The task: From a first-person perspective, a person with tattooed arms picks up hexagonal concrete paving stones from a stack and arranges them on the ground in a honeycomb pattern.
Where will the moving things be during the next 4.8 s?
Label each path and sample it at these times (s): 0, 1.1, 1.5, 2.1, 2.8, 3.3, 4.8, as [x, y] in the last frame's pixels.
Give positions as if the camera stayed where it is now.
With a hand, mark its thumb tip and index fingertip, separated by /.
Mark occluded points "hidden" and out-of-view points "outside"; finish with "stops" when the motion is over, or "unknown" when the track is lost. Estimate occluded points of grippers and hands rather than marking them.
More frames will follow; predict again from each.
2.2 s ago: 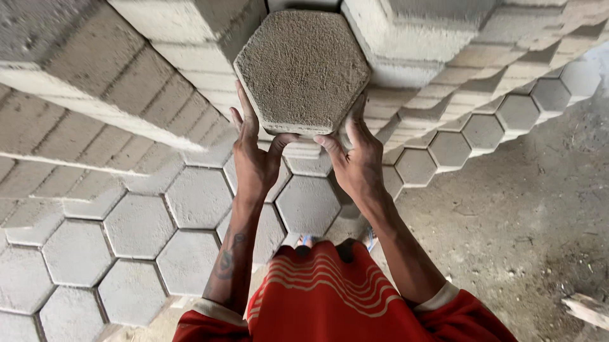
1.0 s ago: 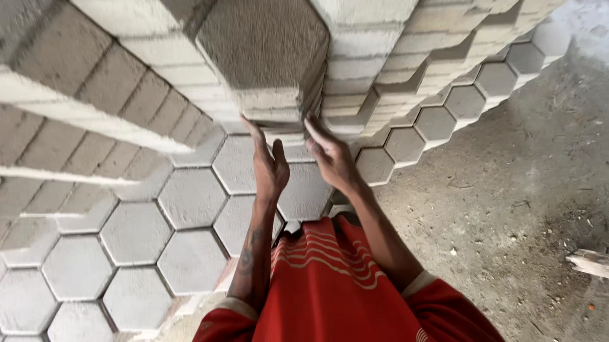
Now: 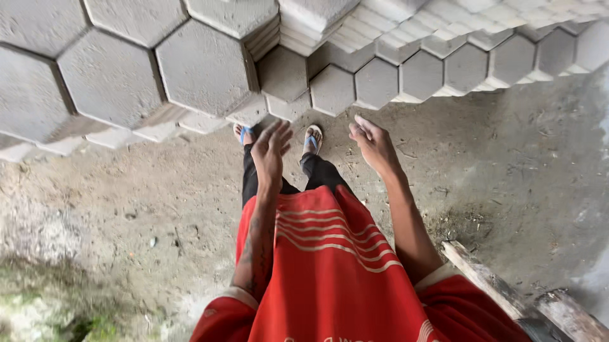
gray hexagonal paving stone: [283, 73] [280, 72] [282, 72] [284, 87] [290, 107] [289, 108] hidden
left hand: [279, 129]/[280, 120] [266, 124]/[268, 133] [267, 126]/[263, 118] [272, 104]/[270, 105] [278, 114]/[259, 111] [275, 125]/[267, 109] unknown
right hand: [353, 126]/[356, 117] [302, 78]/[300, 75] [307, 83]/[304, 86] [307, 86]/[311, 82] [308, 100]/[313, 100] [303, 101]/[312, 102] unknown

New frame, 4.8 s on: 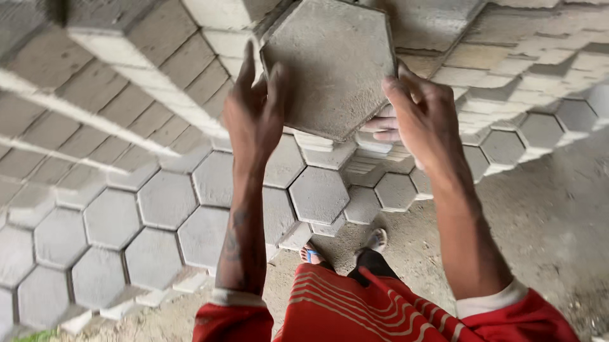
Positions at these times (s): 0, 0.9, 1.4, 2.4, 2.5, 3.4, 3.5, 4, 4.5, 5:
gray hexagonal paving stone: [328, 68] outside [320, 33] stops
gray hexagonal paving stone: [319, 195] [319, 195] [319, 195] [320, 198] [323, 201] [333, 220] [335, 220] [333, 212] [263, 178] [265, 162]
left hand: [279, 74]/[254, 44] [316, 77]/[263, 36] [295, 99]/[264, 62] [298, 210]/[298, 190] [303, 203]/[304, 191] [318, 203]/[321, 189] [320, 202]/[323, 190] [321, 190]/[318, 186] [233, 153]/[236, 156] [232, 146]/[233, 152]
right hand: [385, 81]/[394, 61] [340, 85]/[371, 48] [339, 100]/[363, 70] [336, 185]/[343, 189] [342, 190]/[348, 196] [352, 235]/[356, 239] [352, 234]/[355, 238] [347, 230]/[359, 230] [273, 177]/[285, 179] [271, 153]/[286, 153]

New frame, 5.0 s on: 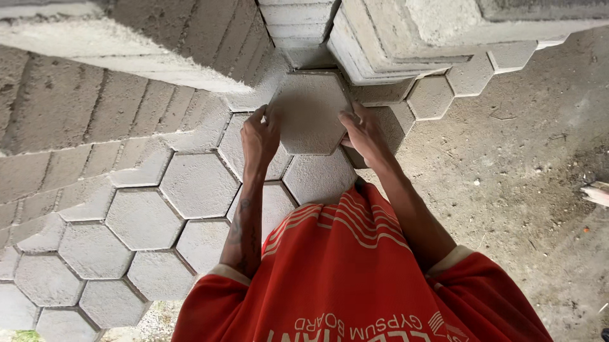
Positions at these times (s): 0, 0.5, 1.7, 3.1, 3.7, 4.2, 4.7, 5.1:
gray hexagonal paving stone: [309, 113] [305, 79] [306, 84] hidden [338, 115] stops
gray hexagonal paving stone: [383, 133] [383, 133] [383, 133] [374, 138] [386, 148] [394, 150] [414, 168] [345, 141]
left hand: [274, 110]/[270, 112] [276, 98]/[277, 111] [283, 120]/[287, 118] [376, 195]/[372, 192] [383, 172]/[382, 175] [391, 170]/[366, 167] [401, 171]/[369, 168] [327, 144]/[301, 135]
right hand: [338, 112]/[349, 101] [335, 92]/[350, 88] [343, 106]/[341, 102] [397, 122]/[396, 129] [412, 141]/[413, 131] [411, 137]/[416, 118] [437, 161]/[444, 144] [373, 150]/[392, 117]

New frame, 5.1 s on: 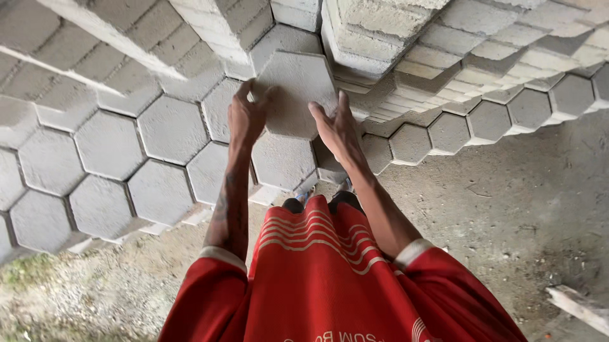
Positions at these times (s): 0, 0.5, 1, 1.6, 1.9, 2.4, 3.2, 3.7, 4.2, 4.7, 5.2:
gray hexagonal paving stone: [295, 95] [290, 82] [285, 48] [281, 37] [279, 43] [287, 64] stops
gray hexagonal paving stone: hidden [337, 144] [337, 144] [337, 144] [337, 144] [337, 144] [337, 144] [337, 144] [346, 154] [347, 156] [346, 163]
left hand: [278, 89]/[263, 83] [261, 92]/[262, 108] [255, 65]/[259, 74] [245, 55]/[252, 65] [242, 62]/[240, 68] [256, 91]/[253, 84] [346, 164]/[349, 160] [335, 183]/[334, 182] [337, 173]/[325, 174] [335, 175]/[324, 176] [331, 177]/[320, 164]
right hand: [314, 104]/[342, 94] [322, 101]/[325, 100] [317, 71]/[323, 74] [307, 64]/[316, 66] [307, 70]/[313, 74] [310, 94]/[320, 84] [383, 148]/[382, 149] [349, 138]/[365, 138] [368, 152]/[374, 146] [355, 140]/[359, 133] [365, 153]/[367, 145]

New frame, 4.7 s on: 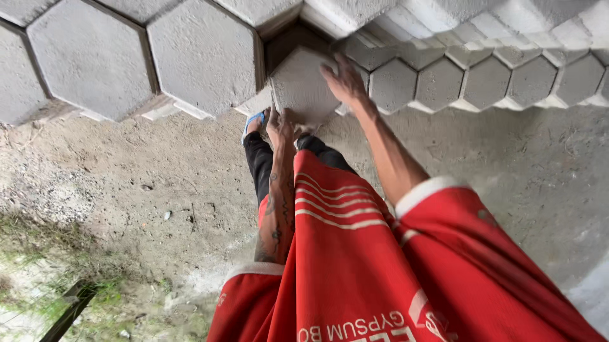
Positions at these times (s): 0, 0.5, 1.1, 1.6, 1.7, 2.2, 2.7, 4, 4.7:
gray hexagonal paving stone: [305, 86] [302, 96] [306, 114] [240, 75] [202, 20] outside outside outside hidden
left hand: [284, 110]/[271, 105] [277, 111]/[266, 88] [288, 111]/[271, 101] [157, 14]/[165, 8] outside outside outside outside [286, 151]/[284, 136]
right hand: [322, 67]/[331, 56] [331, 89]/[338, 79] [332, 108]/[349, 103] [279, 97]/[340, 74] [229, 54]/[327, 27] outside outside outside [343, 129]/[345, 122]

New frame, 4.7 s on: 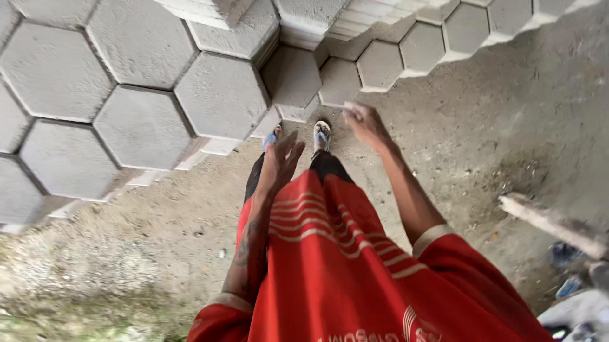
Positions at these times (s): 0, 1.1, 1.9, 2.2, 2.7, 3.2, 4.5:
gray hexagonal paving stone: [290, 76] [297, 89] [303, 92] [303, 91] [312, 109] [311, 141] outside
left hand: [304, 144]/[299, 133] [288, 110]/[288, 113] [294, 114]/[271, 109] [292, 111]/[277, 103] [300, 122]/[287, 109] [289, 152]/[271, 141] [140, 12]/outside
right hand: [345, 110]/[344, 105] [316, 89]/[328, 84] [319, 77]/[322, 67] [316, 77]/[318, 70] [324, 98]/[335, 92] [337, 138]/[348, 120] [181, 7]/outside

